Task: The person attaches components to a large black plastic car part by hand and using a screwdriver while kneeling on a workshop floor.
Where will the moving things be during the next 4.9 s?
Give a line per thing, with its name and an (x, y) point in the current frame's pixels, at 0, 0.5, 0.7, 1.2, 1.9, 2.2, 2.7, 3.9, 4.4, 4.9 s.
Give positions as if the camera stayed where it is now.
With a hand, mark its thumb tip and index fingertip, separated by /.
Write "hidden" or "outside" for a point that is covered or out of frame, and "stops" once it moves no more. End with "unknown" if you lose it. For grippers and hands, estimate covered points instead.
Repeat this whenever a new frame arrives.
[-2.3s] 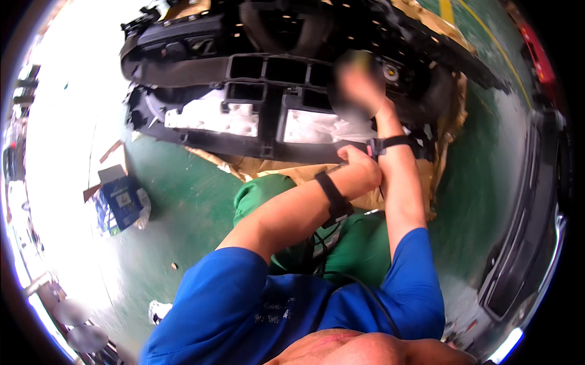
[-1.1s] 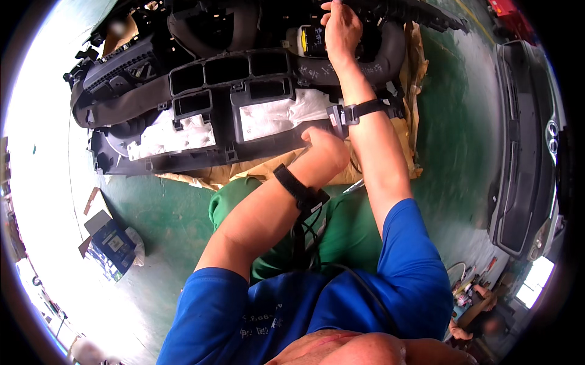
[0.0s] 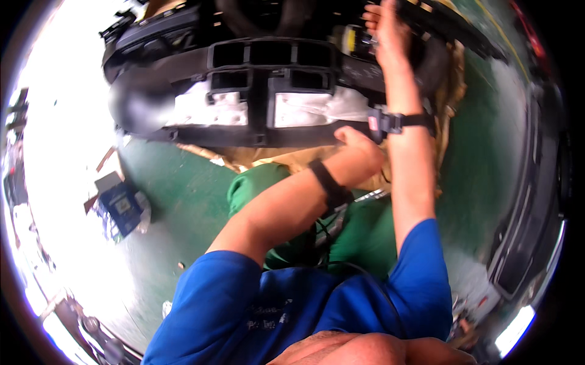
L-shaped metal key screwdriver: hidden hidden hidden (388, 44) (389, 44) (385, 46) (370, 50) hidden (352, 36) (403, 90)
left hand: (351, 173)/(353, 156) (361, 171)/(357, 153) (363, 170)/(357, 153) (364, 173)/(358, 154) (352, 176)/(356, 159) (349, 177)/(353, 159) (355, 180)/(359, 161) (367, 181)/(358, 163) (363, 178)/(359, 161) (370, 179)/(364, 160)
right hand: (394, 6)/(381, 13) outside/(387, 1) outside/(388, 3) outside outside outside/(382, 3) (375, 6)/(363, 16) (351, 39)/(348, 51) (348, 40)/(349, 49) (385, 57)/(383, 63)

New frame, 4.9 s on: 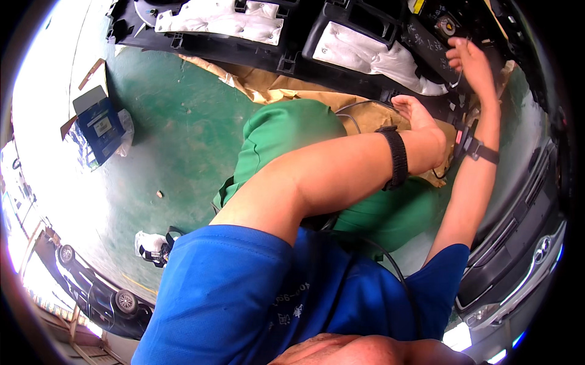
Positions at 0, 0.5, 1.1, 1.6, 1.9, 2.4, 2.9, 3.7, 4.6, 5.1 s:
left hand: (397, 150)/(394, 126) (385, 160)/(388, 144) (381, 164)/(387, 144) (382, 171)/(387, 153) (384, 174)/(388, 153) (388, 172)/(392, 148) (386, 165)/(389, 144) (409, 171)/(403, 146) (405, 154)/(395, 132) (404, 152)/(395, 131)
right hand: (455, 40)/(447, 42) (424, 120)/(421, 120) (420, 119)/(417, 118) (420, 136)/(419, 127) (394, 146)/(393, 144) (407, 148)/(406, 146) (423, 114)/(424, 113) (385, 95)/(401, 103) (390, 105)/(392, 108) (389, 98)/(401, 110)

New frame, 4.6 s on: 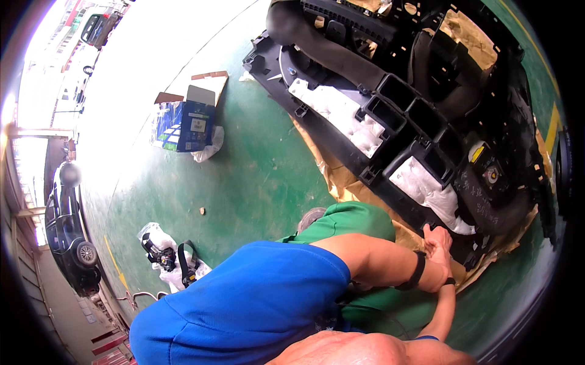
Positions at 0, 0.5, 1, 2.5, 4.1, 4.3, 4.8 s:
left hand: (422, 277)/(422, 258) (423, 275)/(422, 257) (420, 280)/(422, 262) (419, 286)/(422, 269) (418, 290)/(422, 275) stops
right hand: (427, 236)/(427, 239) (429, 229)/(433, 242) stops

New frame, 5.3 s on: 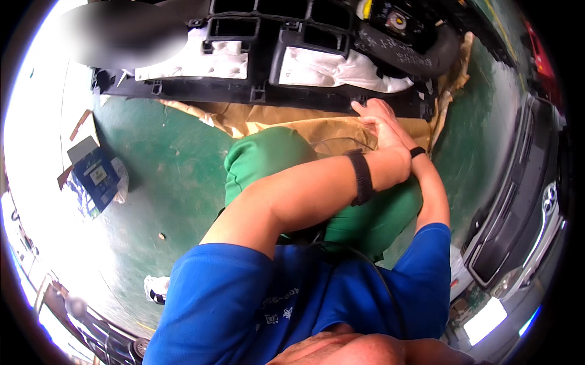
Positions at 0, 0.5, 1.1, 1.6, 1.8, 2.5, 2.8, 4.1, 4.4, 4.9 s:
L-shaped metal key screwdriver: hidden hidden hidden (451, 76) (448, 56) (429, 36) (423, 39) (381, 39) (389, 38) (389, 36)
left hand: (376, 172)/(372, 153) (365, 170)/(371, 147) (373, 165)/(370, 146) (443, 129)/(423, 125) (458, 112)/(451, 121) (429, 70)/(429, 77) (410, 49)/(411, 55) (384, 28)/(382, 33) (372, 20)/(372, 25) (373, 20)/(374, 26)
right hand: (354, 104)/(370, 113) (352, 105)/(366, 117) (354, 105)/(367, 120) (489, 37)/(483, 46) (501, 45)/(498, 53) (450, 17)/(451, 10) (443, 20)/(440, 16) (391, 45)/(386, 40) (397, 47)/(394, 42) (389, 40)/(391, 37)

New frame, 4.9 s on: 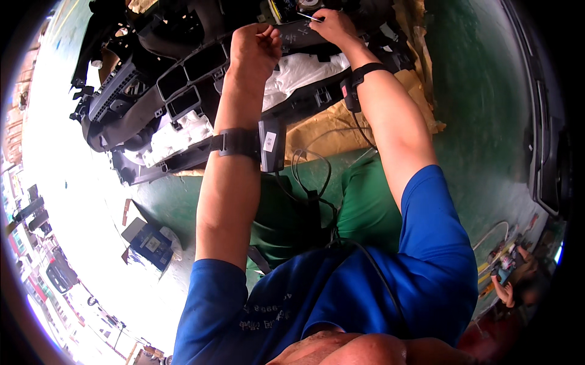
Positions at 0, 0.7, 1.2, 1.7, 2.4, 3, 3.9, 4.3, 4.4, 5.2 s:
L-shaped metal key screwdriver: (310, 17) (318, 8) (320, 12) (323, 16) (352, 30) (347, 38) (337, 43) (331, 46) (332, 45) (330, 32)
left hand: (264, 26)/(269, 28) (262, 26)/(269, 28) (250, 26)/(256, 27) (256, 25)/(261, 28) (275, 21)/(279, 25) (282, 19)/(287, 23) (280, 20)/(285, 23) stops
right hand: (312, 22)/(314, 16) (313, 16)/(320, 21) (335, 2)/(343, 6) (319, 27)/(335, 23) (363, 30)/(365, 35) (344, 36)/(344, 44) (333, 44)/(335, 52) (329, 49)/(331, 58) (328, 48)/(330, 56) (339, 40)/(342, 47)

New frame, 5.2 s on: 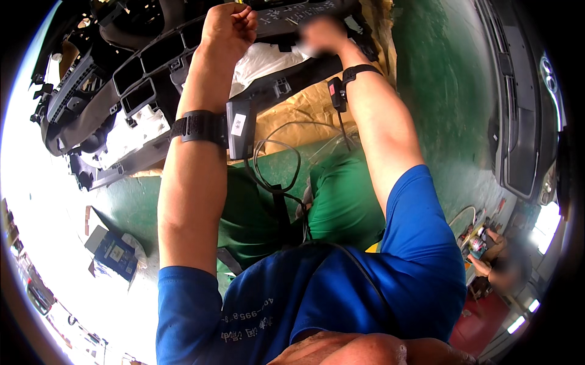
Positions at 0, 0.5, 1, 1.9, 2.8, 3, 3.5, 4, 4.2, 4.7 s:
L-shaped metal key screwdriver: (294, 23) (287, 10) (232, 15) (279, 26) (313, 30) (321, 23) hidden hidden hidden hidden
left hand: (240, 6)/(247, 10) (247, 5)/(252, 11) (220, 9)/(227, 7) (226, 6)/(232, 5) (276, 0)/(278, 3) (280, 2)/(284, 4) (304, 18)/(292, 14) outside/(317, 3) (330, 6)/(341, 15) (337, 14)/(333, 12)
right hand: (302, 31)/(305, 38) (285, 12)/(289, 18) (243, 29)/(245, 27) (333, 103)/(338, 102) (346, 109)/(348, 107) (340, 62)/(342, 50) (287, 38)/(281, 16) (257, 50)/(254, 15) (258, 53)/(258, 15) (254, 41)/(253, 15)

